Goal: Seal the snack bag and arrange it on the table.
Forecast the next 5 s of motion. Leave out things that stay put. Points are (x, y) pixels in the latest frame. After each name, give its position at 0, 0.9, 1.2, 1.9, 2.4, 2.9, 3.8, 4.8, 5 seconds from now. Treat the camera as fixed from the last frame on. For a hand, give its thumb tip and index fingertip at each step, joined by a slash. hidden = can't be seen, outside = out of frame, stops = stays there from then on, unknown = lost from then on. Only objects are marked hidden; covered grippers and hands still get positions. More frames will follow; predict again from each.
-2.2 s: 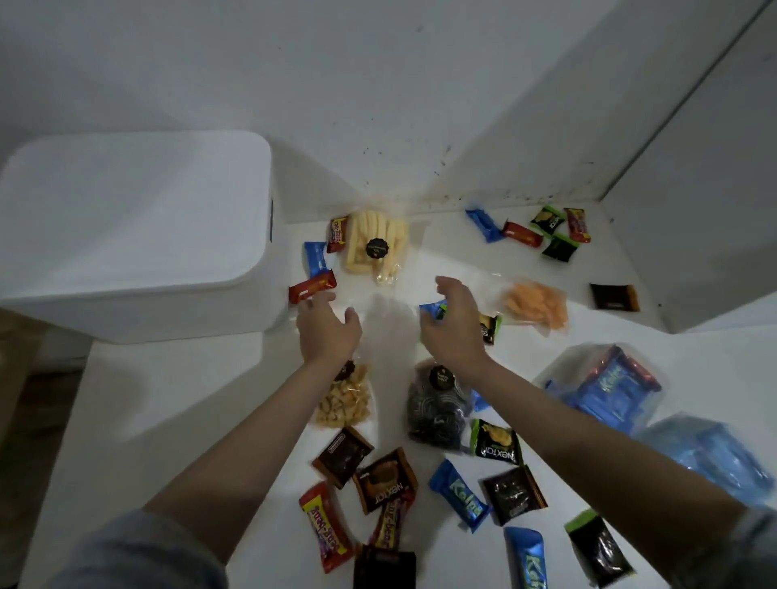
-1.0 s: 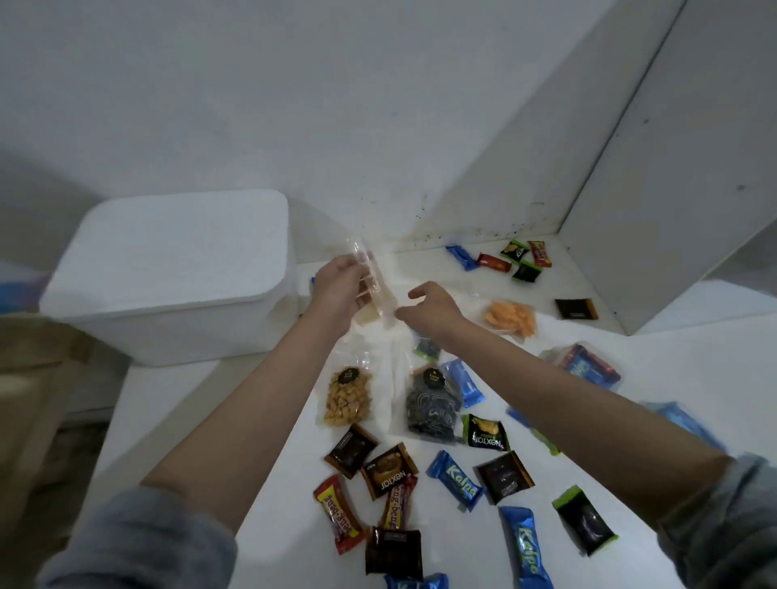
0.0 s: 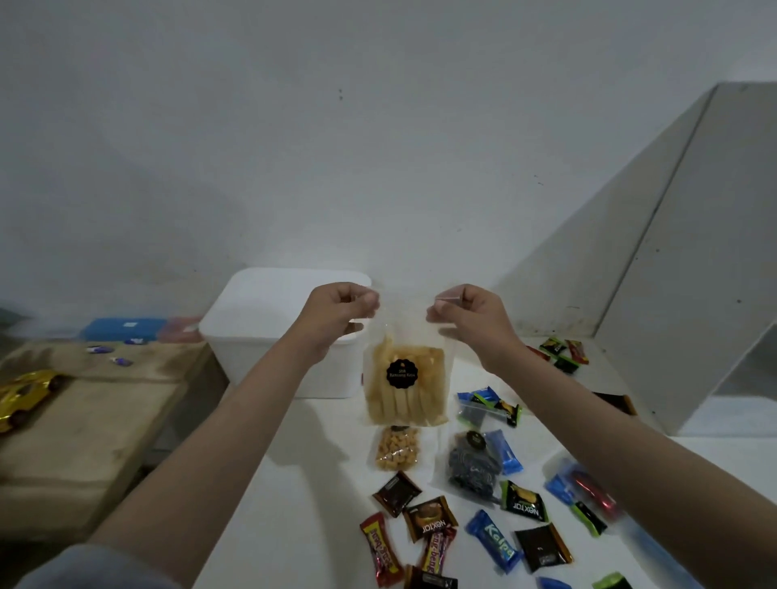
clear bag of yellow stick snacks: (406, 376) (394, 377) (405, 383) (393, 397) (395, 388) (413, 391) (406, 395) (412, 392) (414, 393)
left hand: (374, 300)/(377, 300) (387, 316)/(392, 298) (398, 313)/(403, 304) (405, 319)/(405, 326) (395, 313)/(392, 322) (420, 328)/(416, 331) (396, 327)/(397, 332) (410, 327)/(406, 331) (412, 333)/(408, 338)
right hand: (437, 304)/(439, 302) (414, 323)/(417, 327) (418, 321)/(417, 326) (416, 322)/(416, 327) (416, 325)/(423, 325) (427, 333)/(430, 340) (419, 333)/(424, 339) (425, 330)/(442, 336) (428, 334)/(444, 340)

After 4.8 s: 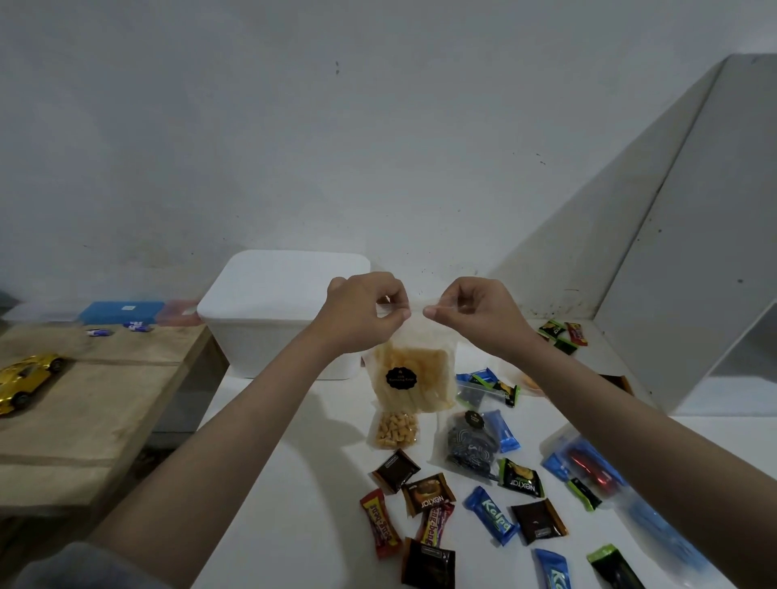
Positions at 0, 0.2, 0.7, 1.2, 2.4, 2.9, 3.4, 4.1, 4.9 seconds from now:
clear bag of yellow stick snacks: (410, 370) (413, 372) (421, 374) (412, 402) (430, 406) (434, 400) (437, 388) stops
clear bag of orange snacks: (529, 381) (529, 381) (529, 381) (529, 381) (529, 381) (529, 381) (572, 345) (455, 301) (378, 343)
left hand: (408, 306)/(405, 310) (411, 311)/(407, 317) (387, 321)/(385, 322) (406, 343)/(407, 318) (434, 368)/(417, 350) (443, 352)/(424, 358) (435, 335)/(411, 336) (424, 271)/(429, 275) (393, 284)/(391, 296)
right hand: (424, 309)/(441, 314) (427, 313)/(443, 318) (443, 315)/(467, 321) (425, 343)/(435, 347) (455, 352)/(453, 360) (506, 357)/(510, 346) (532, 345)/(528, 349) (479, 285)/(470, 287) (414, 291)/(414, 295)

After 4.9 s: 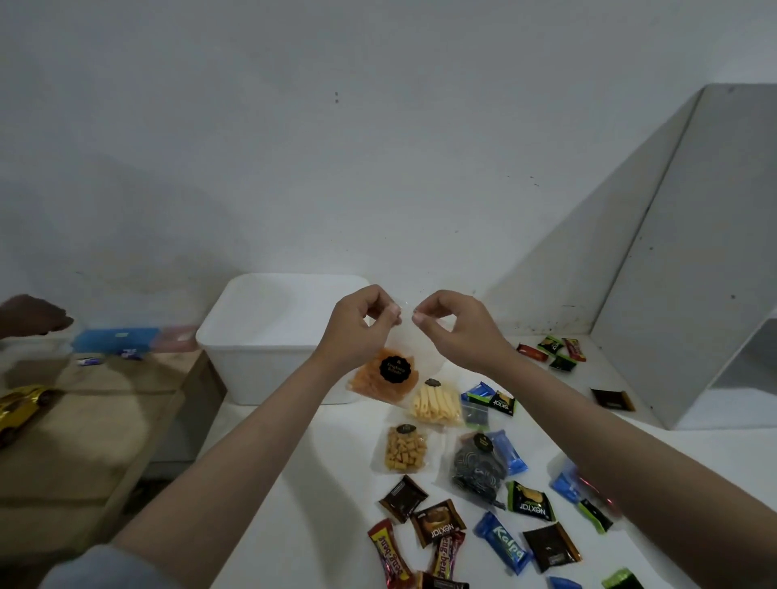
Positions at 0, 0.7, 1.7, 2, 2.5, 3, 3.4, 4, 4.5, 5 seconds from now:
clear bag of orange snacks: (387, 372) (407, 382) (418, 377) (420, 375) (422, 376) (416, 376) (399, 399) (432, 400) (438, 411) (483, 431)
left hand: (393, 305)/(392, 317) (420, 320)/(420, 324) (416, 321)/(414, 327) (415, 317)/(413, 323) (414, 320)/(412, 323) (389, 315)/(392, 322) (411, 334)/(409, 337) (437, 361)/(435, 360) (437, 367)/(439, 369) (475, 437)/(468, 421)
right hand: (415, 312)/(415, 316) (428, 318)/(430, 325) (430, 322)/(439, 328) (434, 316)/(449, 324) (441, 324)/(470, 326) (451, 331)/(464, 338) (433, 360)/(445, 368) (433, 378)/(440, 377) (452, 369)/(456, 381) (520, 359)/(513, 373)

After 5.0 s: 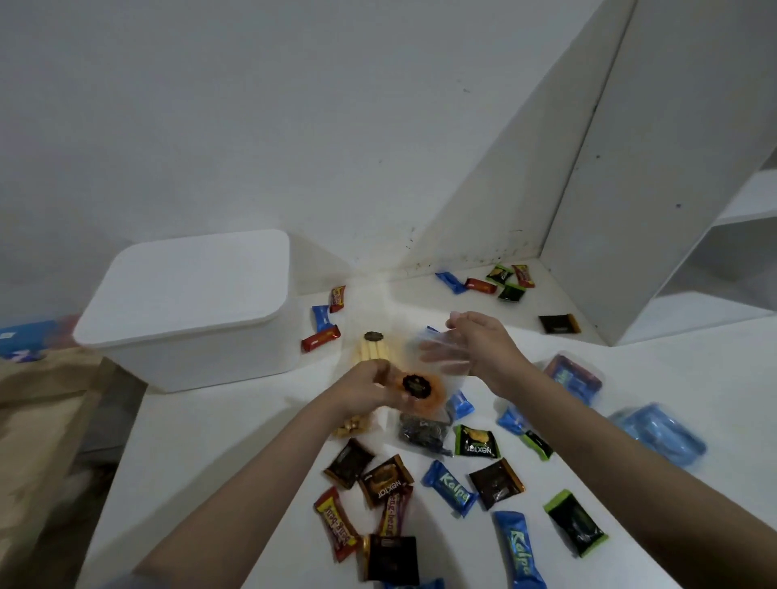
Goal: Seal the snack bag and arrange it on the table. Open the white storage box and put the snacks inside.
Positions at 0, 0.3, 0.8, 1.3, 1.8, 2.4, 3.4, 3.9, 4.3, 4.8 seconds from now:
clear bag of orange snacks: (422, 386) (456, 370) (477, 378) (489, 367) stops
white storage box lid: (191, 284) (191, 284) (191, 284) (191, 284) (191, 284) (207, 286) (222, 459) (235, 490) (238, 481) (238, 481)
left hand: (409, 400)/(402, 382) (456, 360)/(453, 366) (476, 372)/(456, 361) (415, 364)/(408, 353) (158, 355)/(132, 359) (119, 293)/(90, 307) (97, 505)/(84, 512) (135, 558)/(104, 566) (153, 527)/(111, 528) (292, 413)/(267, 400)
right hand: (449, 311)/(443, 328) (481, 338)/(486, 342) (497, 361)/(517, 350) (451, 355)/(463, 341) (277, 286)/(299, 277) (270, 271)/(295, 285) (277, 472)/(305, 470) (278, 517)/(316, 491) (306, 493)/(318, 476) (401, 427)/(403, 423)

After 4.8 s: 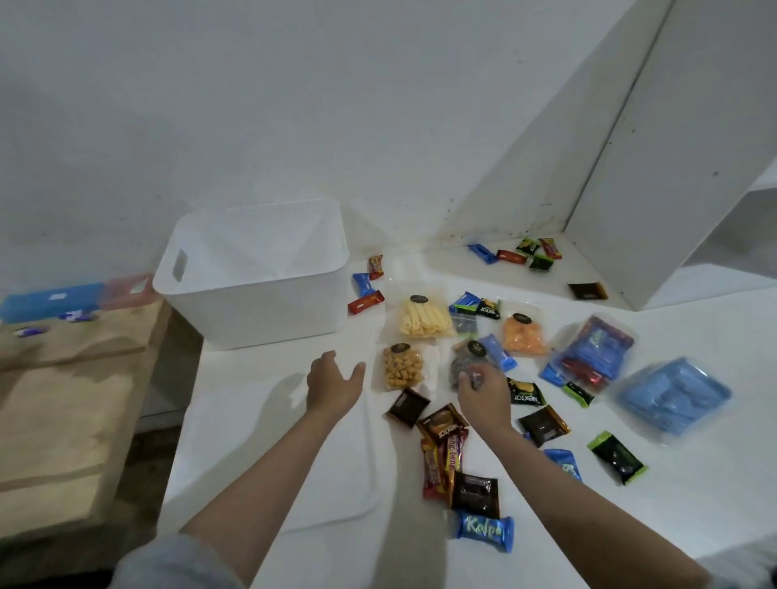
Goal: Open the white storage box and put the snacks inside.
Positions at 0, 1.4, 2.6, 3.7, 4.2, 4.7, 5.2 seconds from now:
clear bag of yellow stick snacks: (424, 316) (410, 247) (322, 253) (329, 259) stops
clear bag of dark snacks: (471, 363) (467, 310) (377, 223) (293, 264) (318, 284) (312, 269) (312, 269)
clear bag of golden nut-like snacks: (402, 364) (402, 364) (402, 364) (402, 364) (402, 364) (402, 364) (409, 346)
left hand: (361, 362)/(332, 353) (428, 262)/(372, 234) (325, 275)/(312, 246) (281, 251)/(285, 256) (309, 240)/(316, 250) (417, 303)/(389, 292) (428, 363)/(375, 347)
right hand: (462, 375)/(462, 373) (460, 291)/(479, 287) (391, 184)/(391, 195) (293, 220)/(292, 223) (343, 217)/(343, 207) (477, 288)/(485, 283) (509, 315)/(538, 317)

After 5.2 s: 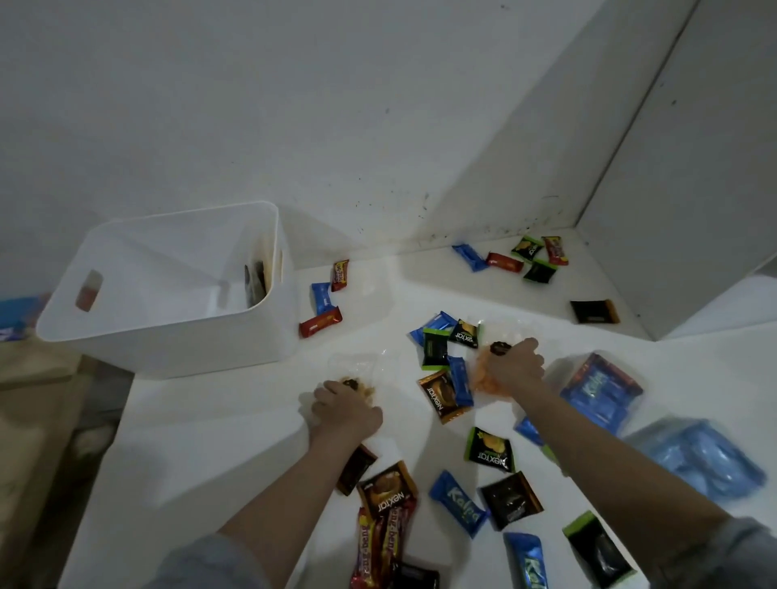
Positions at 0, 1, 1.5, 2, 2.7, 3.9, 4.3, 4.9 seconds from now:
clear bag of orange snacks: (495, 367) (342, 336) (278, 295) (239, 249) (180, 289) (197, 285) (197, 290) (159, 309)
clear bag of dark snacks: (255, 283) (255, 283) (255, 283) (255, 283) hidden (231, 296) (203, 287) (206, 302)
clear bag of golden nut-like snacks: (352, 392) (202, 296) (185, 268) (224, 294) (215, 296) stops
left hand: (381, 406)/(322, 383) (242, 290)/(207, 262) (216, 269)/(205, 242) (238, 301)/(224, 272) (191, 271)/(192, 291) (210, 281)/(215, 281) (202, 269)/(200, 279) (360, 343)/(351, 324)
right hand: (485, 347)/(523, 349) (330, 313)/(380, 290) (289, 256)/(312, 245) (271, 208)/(279, 213) (176, 252)/(205, 253) (221, 265)/(212, 245) (207, 271)/(210, 250) (410, 334)/(428, 312)

